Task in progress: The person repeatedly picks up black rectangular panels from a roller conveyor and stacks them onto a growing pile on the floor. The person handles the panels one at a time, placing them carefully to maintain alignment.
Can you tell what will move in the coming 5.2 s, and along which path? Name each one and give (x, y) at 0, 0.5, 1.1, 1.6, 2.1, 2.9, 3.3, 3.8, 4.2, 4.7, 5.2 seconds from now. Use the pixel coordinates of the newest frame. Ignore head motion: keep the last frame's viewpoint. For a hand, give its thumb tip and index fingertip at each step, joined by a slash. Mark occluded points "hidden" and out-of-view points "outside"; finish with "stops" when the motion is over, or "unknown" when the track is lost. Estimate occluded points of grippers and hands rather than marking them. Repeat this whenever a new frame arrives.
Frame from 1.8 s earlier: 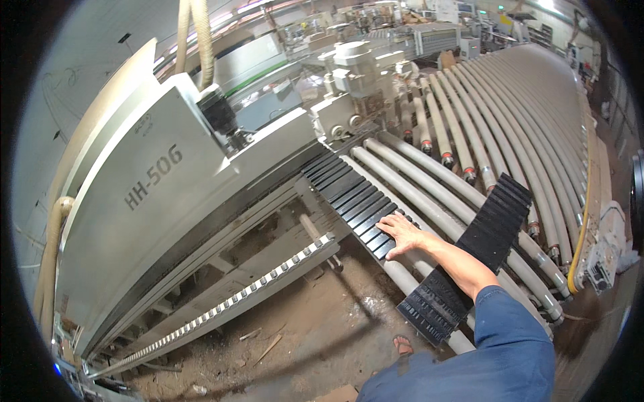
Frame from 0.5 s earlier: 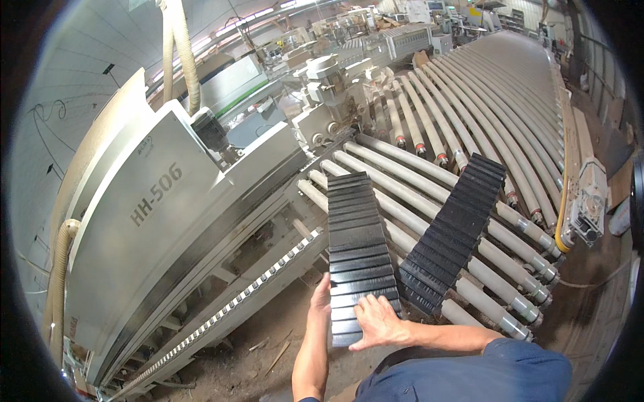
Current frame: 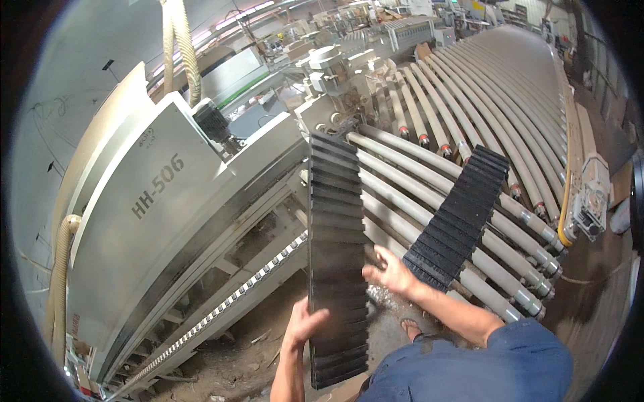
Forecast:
black grooved wooden panel: (337, 261) (339, 277) (359, 274) (413, 267) (454, 232) (460, 237) (450, 237) (419, 272) (443, 251) (463, 233) (461, 230)
left hand: (329, 315)/(331, 299) (337, 370)/(322, 353) (356, 363)/(320, 343) (327, 355)/(327, 353) (384, 307)/(377, 302) (426, 280)/(411, 288) (431, 268)/(423, 270) (407, 287)/(407, 290) (297, 391)/(305, 369) (382, 307)/(362, 289) (415, 291)/(410, 284)
right hand: (365, 276)/(375, 249) (342, 329)/(334, 305) (371, 309)/(363, 302) (437, 269)/(429, 261) (499, 194)/(491, 194) (495, 184)/(503, 187) (467, 182)/(474, 181) unknown

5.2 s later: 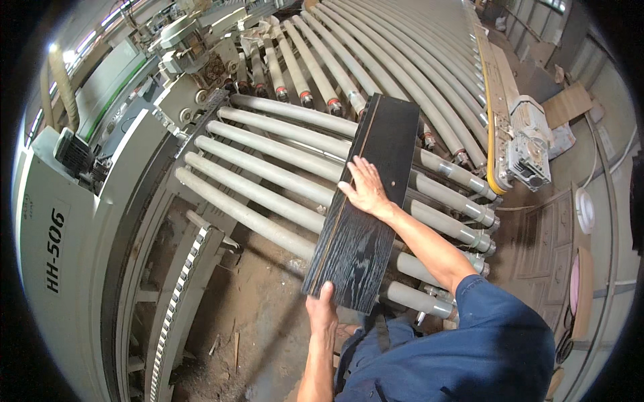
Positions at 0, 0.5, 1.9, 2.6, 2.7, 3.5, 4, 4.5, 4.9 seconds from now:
black grooved wooden panel: (367, 201) (337, 258) (355, 222) (332, 285) (330, 316) outside hidden hidden hidden
black grooved wooden panel: hidden hidden (348, 209) (298, 300) (299, 344) hidden hidden hidden hidden
left hand: (330, 286)/(323, 276) (268, 343)/(267, 335) (256, 269)/(228, 252) (261, 330)/(244, 318) (270, 368)/(248, 359) unknown
right hand: (344, 183)/(354, 162) (380, 150)/(393, 152) (482, 165)/(480, 159) unknown

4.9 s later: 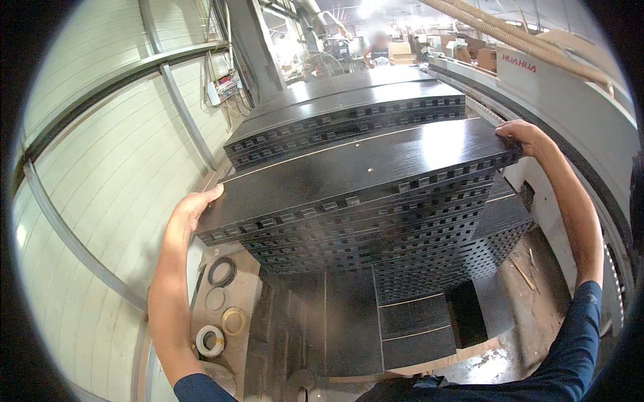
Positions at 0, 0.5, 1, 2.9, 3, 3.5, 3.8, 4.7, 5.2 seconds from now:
black grooved wooden panel: (362, 169) (364, 169) (360, 166) (354, 147) (352, 144) (350, 149) (348, 147) (371, 135) (371, 135)
left hand: (222, 186)/(222, 199) (212, 187)/(222, 195) (222, 235)/(213, 214) (201, 189)/(210, 192) (203, 188)/(211, 191) (184, 193)/(198, 187) (192, 201)/(194, 195) (206, 181)/(190, 182) (406, 133)/(384, 128)
right hand: (498, 129)/(494, 132) (512, 166)/(506, 136) (509, 164)/(504, 134) (491, 132)/(483, 141) (493, 131)/(485, 141) (506, 120)/(498, 131) (508, 120)/(494, 132) (498, 124)/(475, 129) (503, 150)/(476, 153)

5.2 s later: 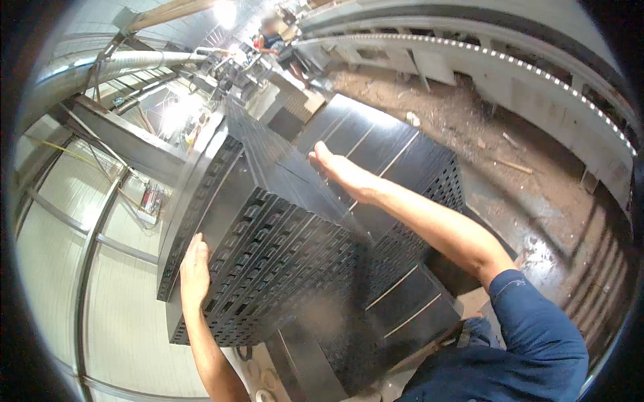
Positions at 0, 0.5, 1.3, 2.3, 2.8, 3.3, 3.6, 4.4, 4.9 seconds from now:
left hand: (201, 245)/(199, 236) (202, 242)/(200, 236) (203, 245)/(200, 238) (206, 250)/(201, 241) (226, 246)/(197, 239) (227, 243)/(205, 244) (227, 244)/(208, 249) (221, 240)/(203, 233) (216, 243)/(199, 233)
right hand: (320, 143)/(309, 157) (267, 100)/(265, 109) (273, 134)/(276, 139) (448, 273)/(446, 273) (491, 295)/(488, 297) (500, 319)/(498, 322) (502, 334)/(500, 337) (518, 354)/(517, 355) (532, 348)/(528, 353)

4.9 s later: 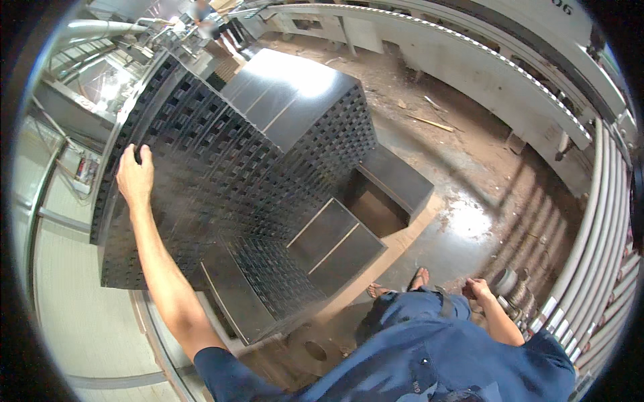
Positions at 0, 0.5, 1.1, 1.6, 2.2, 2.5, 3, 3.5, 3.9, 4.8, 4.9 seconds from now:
left hand: (143, 146)/(130, 143) (143, 145)/(129, 144) (145, 148)/(132, 145) (149, 144)/(138, 141) (145, 149)/(133, 146) (146, 147)/(132, 144) (143, 148)/(129, 146) (239, 162)/(211, 152) (415, 237)/(410, 238) (438, 197)/(437, 202) (438, 199)/(437, 204)
right hand: (467, 279)/(465, 284) (458, 292)/(454, 297) (425, 296)/(424, 307) (442, 287)/(441, 292) (454, 286)/(451, 291) (454, 293)/(450, 298) (463, 288)/(459, 293) (482, 277)/(478, 282) (484, 275)/(480, 282) (516, 229)/(513, 235) (516, 223)/(513, 230)

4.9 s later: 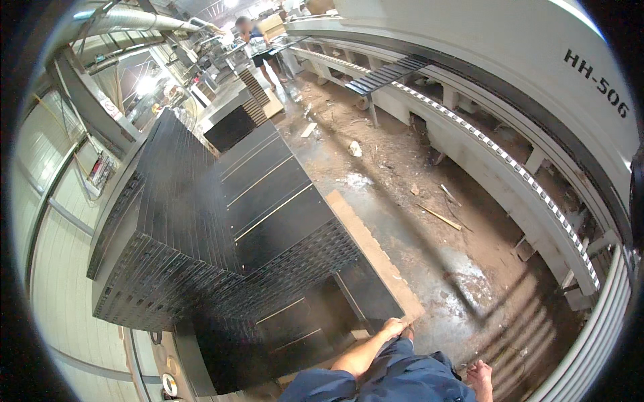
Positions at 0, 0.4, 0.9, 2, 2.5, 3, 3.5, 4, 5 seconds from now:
black grooved wooden panel: (388, 74) (388, 74) (388, 74) (388, 74) (388, 74) (388, 74) (388, 74) (570, 224) (600, 271)
left hand: (407, 324)/(406, 327) (393, 330)/(395, 333) (399, 338)/(398, 338) (411, 338)/(410, 340) (410, 341)/(409, 341) stops
right hand: (481, 360)/(475, 365) (491, 348)/(487, 353) (489, 331)/(487, 336) (499, 328)/(498, 335) (500, 326)/(501, 331) (522, 294)/(519, 303) (559, 255)/(548, 259) (570, 249)/(579, 241) (586, 297)/(593, 293)

